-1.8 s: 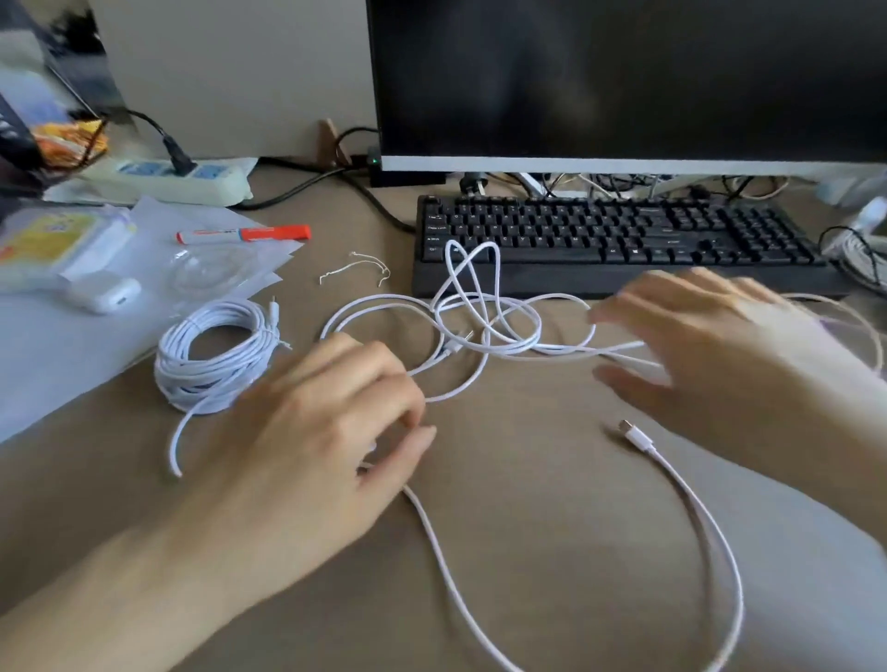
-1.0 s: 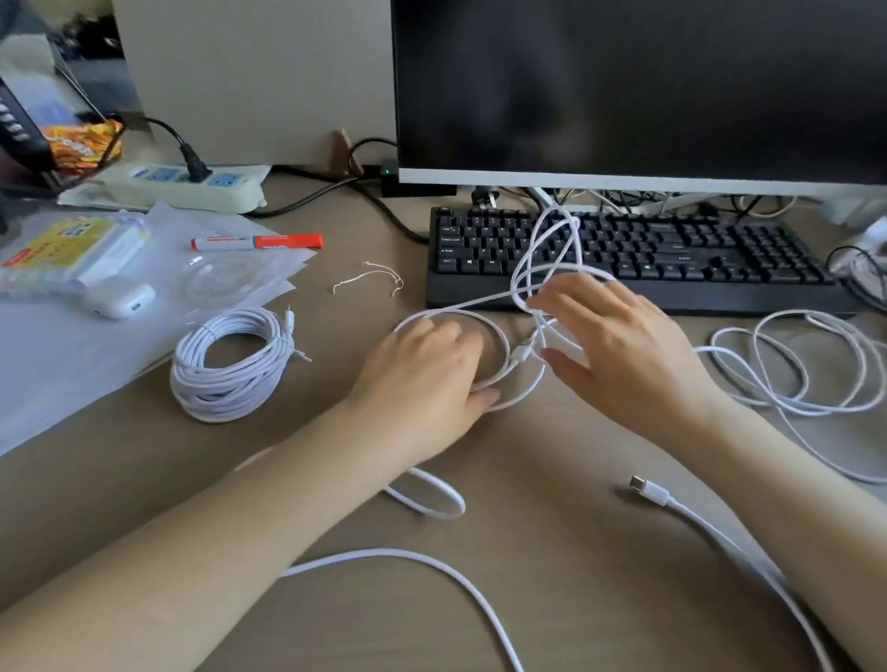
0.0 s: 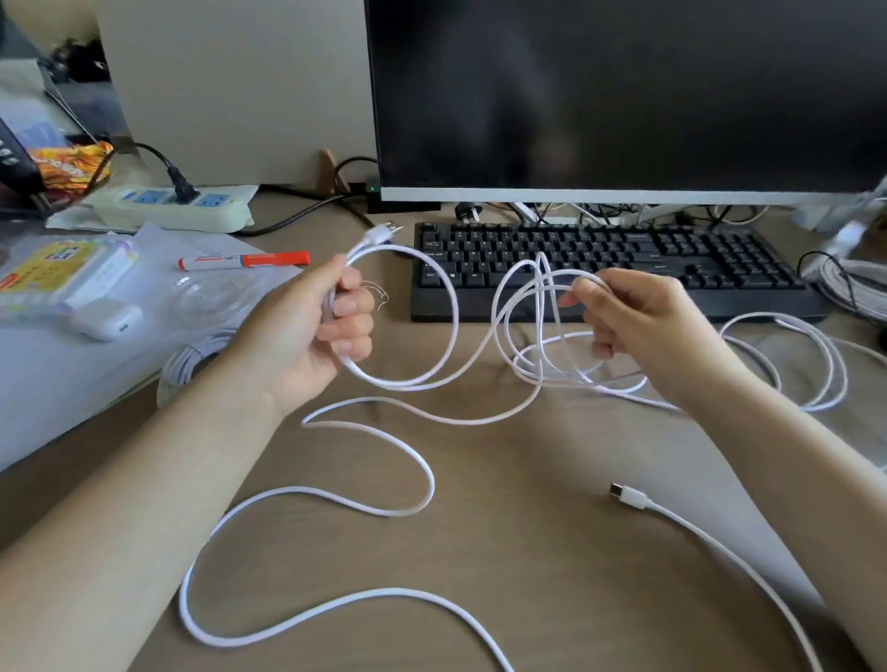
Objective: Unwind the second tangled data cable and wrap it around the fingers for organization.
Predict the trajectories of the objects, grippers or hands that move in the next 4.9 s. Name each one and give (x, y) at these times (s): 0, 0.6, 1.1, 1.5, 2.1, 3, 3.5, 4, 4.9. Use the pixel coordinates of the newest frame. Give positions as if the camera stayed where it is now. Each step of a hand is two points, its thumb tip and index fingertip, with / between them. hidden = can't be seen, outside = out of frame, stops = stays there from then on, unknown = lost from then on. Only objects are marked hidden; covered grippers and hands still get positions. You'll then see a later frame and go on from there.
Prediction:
long loose white data cable: (506, 333) (506, 329) (496, 340) (520, 331) (532, 345) (552, 364) (566, 342) (577, 377) (582, 390)
left hand: (353, 255)/(351, 283) (480, 323)/(483, 324) (410, 287)/(425, 312) (494, 338)/(463, 312) (407, 344)/(350, 352) (527, 380)/(536, 374) (510, 361)/(512, 347) (434, 369)/(451, 394) (528, 373)/(538, 349)
right hand: (578, 282)/(562, 308) (529, 298)/(507, 311) (544, 344)/(547, 373) (550, 301)/(573, 354) (618, 346)/(642, 351) (585, 303)/(597, 323) (611, 251)/(604, 300) (653, 250)/(648, 293) (609, 325)/(595, 304)

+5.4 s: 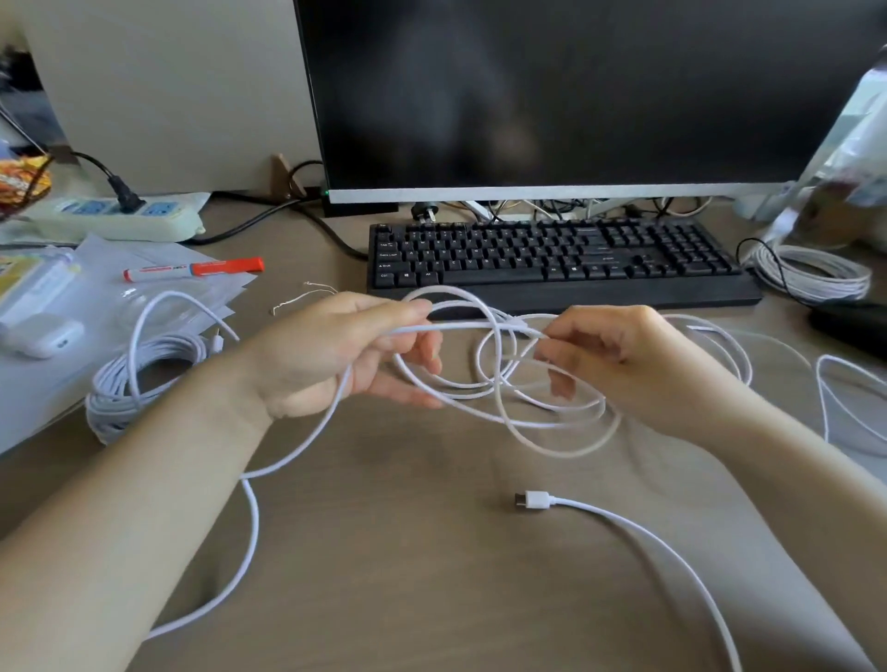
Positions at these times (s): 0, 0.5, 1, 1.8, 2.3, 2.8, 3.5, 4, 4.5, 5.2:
long loose white data cable: (513, 360) (503, 368) (520, 383) (560, 392) (516, 473) (451, 447) (492, 470) (531, 434) (520, 456) (403, 463)
left hand: (446, 310)/(437, 369) (376, 314)/(391, 350) (341, 207)/(317, 291) (559, 473)/(528, 430) unknown
right hand: (530, 351)/(539, 374) (595, 301)/(560, 357) (572, 326)/(574, 381) (606, 263)/(594, 303) (634, 288)/(630, 286) (583, 325)/(589, 317) (491, 353)/(472, 383) (627, 294)/(661, 333) (569, 357)/(559, 363) (410, 270)/(406, 282)

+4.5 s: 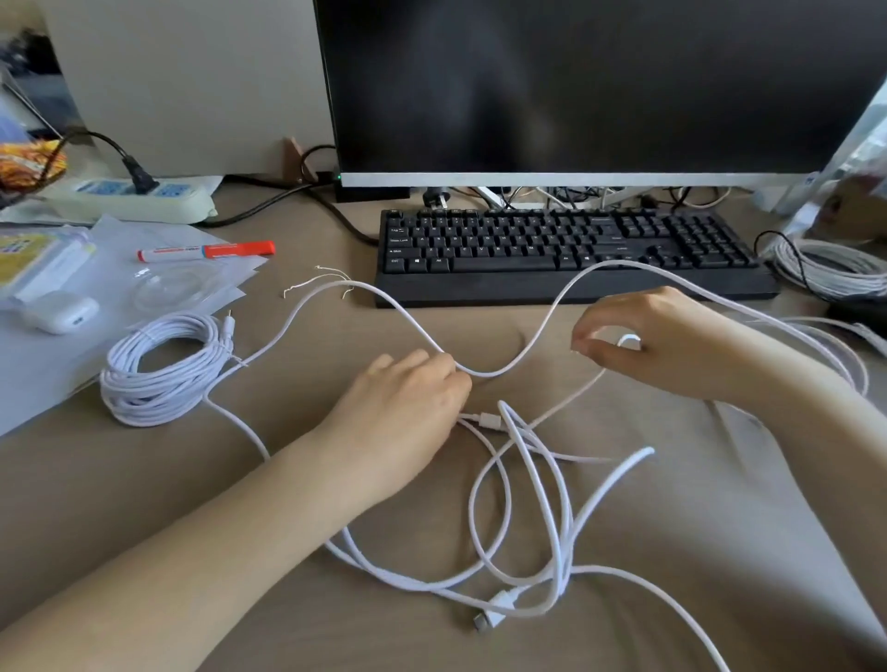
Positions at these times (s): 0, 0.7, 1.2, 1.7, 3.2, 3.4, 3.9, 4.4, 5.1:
long loose white data cable: (527, 443) (410, 444) (406, 372) (386, 409) (414, 344) (406, 320) (416, 411) (436, 364) (396, 381)
left hand: (428, 444)/(436, 427) (379, 260)/(396, 265) (361, 248)/(370, 231) (397, 284)/(396, 159) (458, 345)/(405, 199) (435, 324)/(393, 188) (416, 280)/(408, 213) (447, 311)/(449, 319) (470, 430)/(491, 265)
right hand: (579, 345)/(569, 351) (422, 250)/(418, 264) (453, 323)/(440, 318) (415, 351)/(406, 345) (415, 290)/(426, 300) (450, 314)/(395, 267) (446, 267)/(450, 283) (438, 295)/(439, 350) (394, 362)/(399, 404)

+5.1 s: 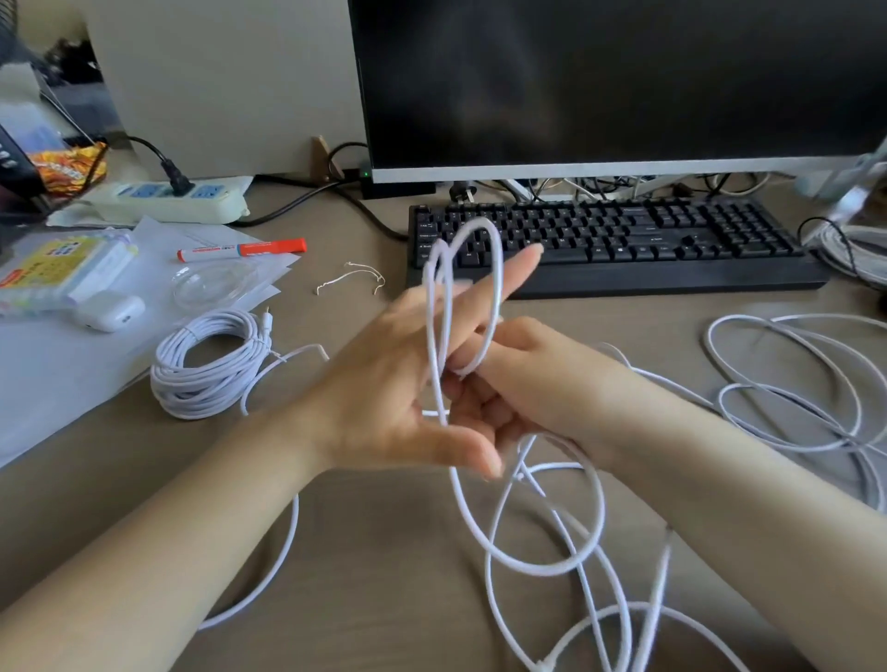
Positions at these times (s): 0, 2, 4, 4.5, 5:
long loose white data cable: (443, 374) (459, 373) (483, 448) (451, 387) (472, 382)
left hand: (528, 422)/(537, 256) (556, 426)/(579, 342) unknown
right hand: (437, 355)/(444, 397) (524, 284)/(601, 300) (534, 309)/(554, 315) (554, 344)/(517, 279) (493, 323)/(486, 249)

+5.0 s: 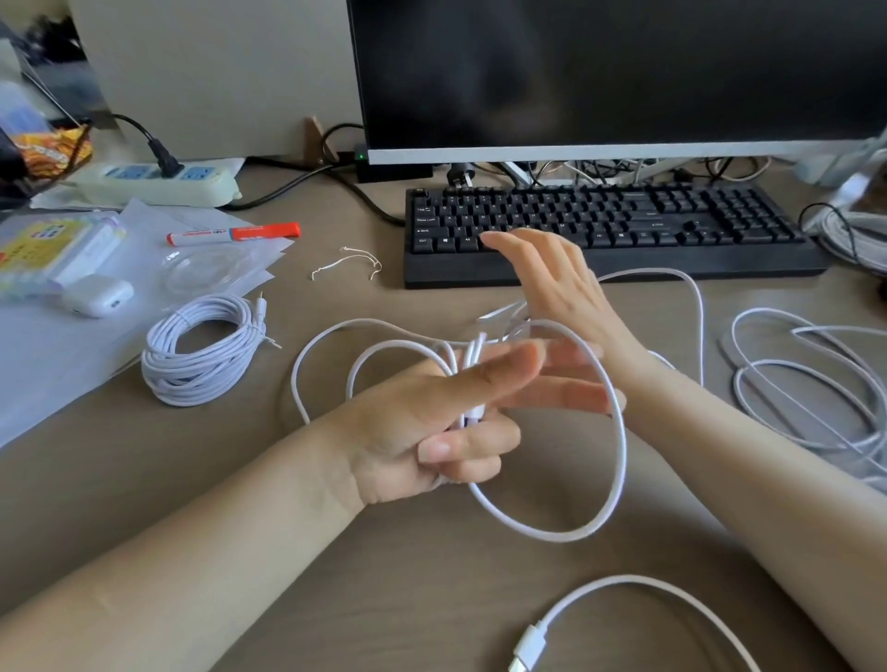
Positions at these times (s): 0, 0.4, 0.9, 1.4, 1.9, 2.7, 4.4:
long loose white data cable: (471, 367) (449, 373) (443, 360) (467, 391) (437, 406) (467, 386) (451, 341)
left hand: (535, 354)/(594, 381) (478, 299)/(480, 319) (462, 337)/(498, 316) (494, 318)/(548, 379) (449, 273)/(464, 211) (562, 405)/(575, 411) (478, 390)/(483, 377)
right hand: (492, 308)/(485, 232) (519, 332)/(529, 255) (528, 345)/(544, 342) (488, 369)/(448, 284) (576, 404)/(536, 403) (503, 268)/(513, 331) (461, 356)/(453, 345)

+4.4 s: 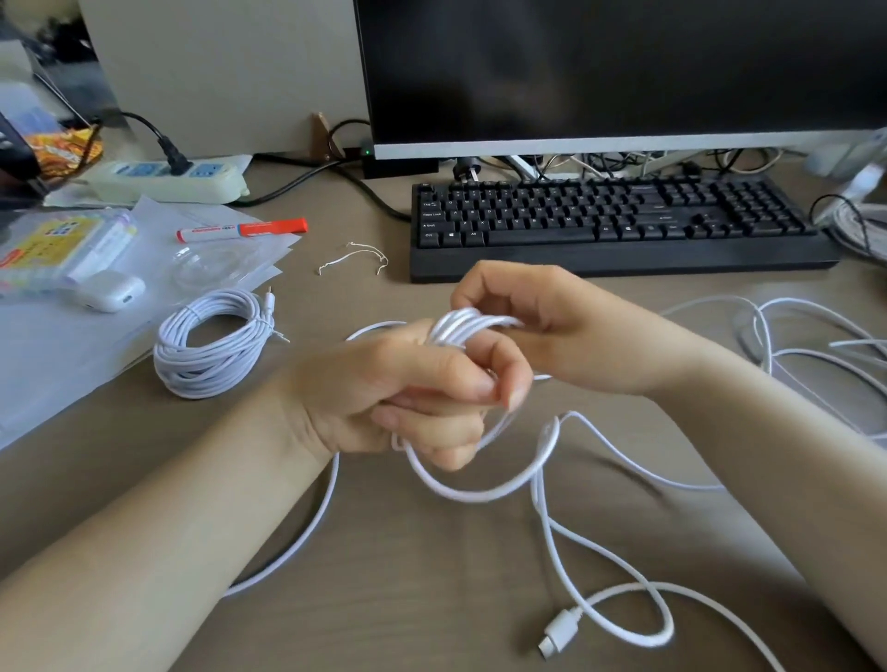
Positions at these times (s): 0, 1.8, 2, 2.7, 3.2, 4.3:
long loose white data cable: (457, 333) (465, 379) (462, 384) (453, 351) (429, 339) (421, 334)
left hand: (485, 381)/(490, 368) (448, 282)/(441, 362) (468, 324)/(488, 338) (477, 266)/(503, 330) (427, 270)/(449, 274) (400, 223)/(454, 225)
right hand: (468, 348)/(459, 337) (526, 296)/(558, 329) (521, 317)/(574, 328) (439, 367)/(438, 325) (444, 403)/(438, 292) (642, 392)/(656, 384)

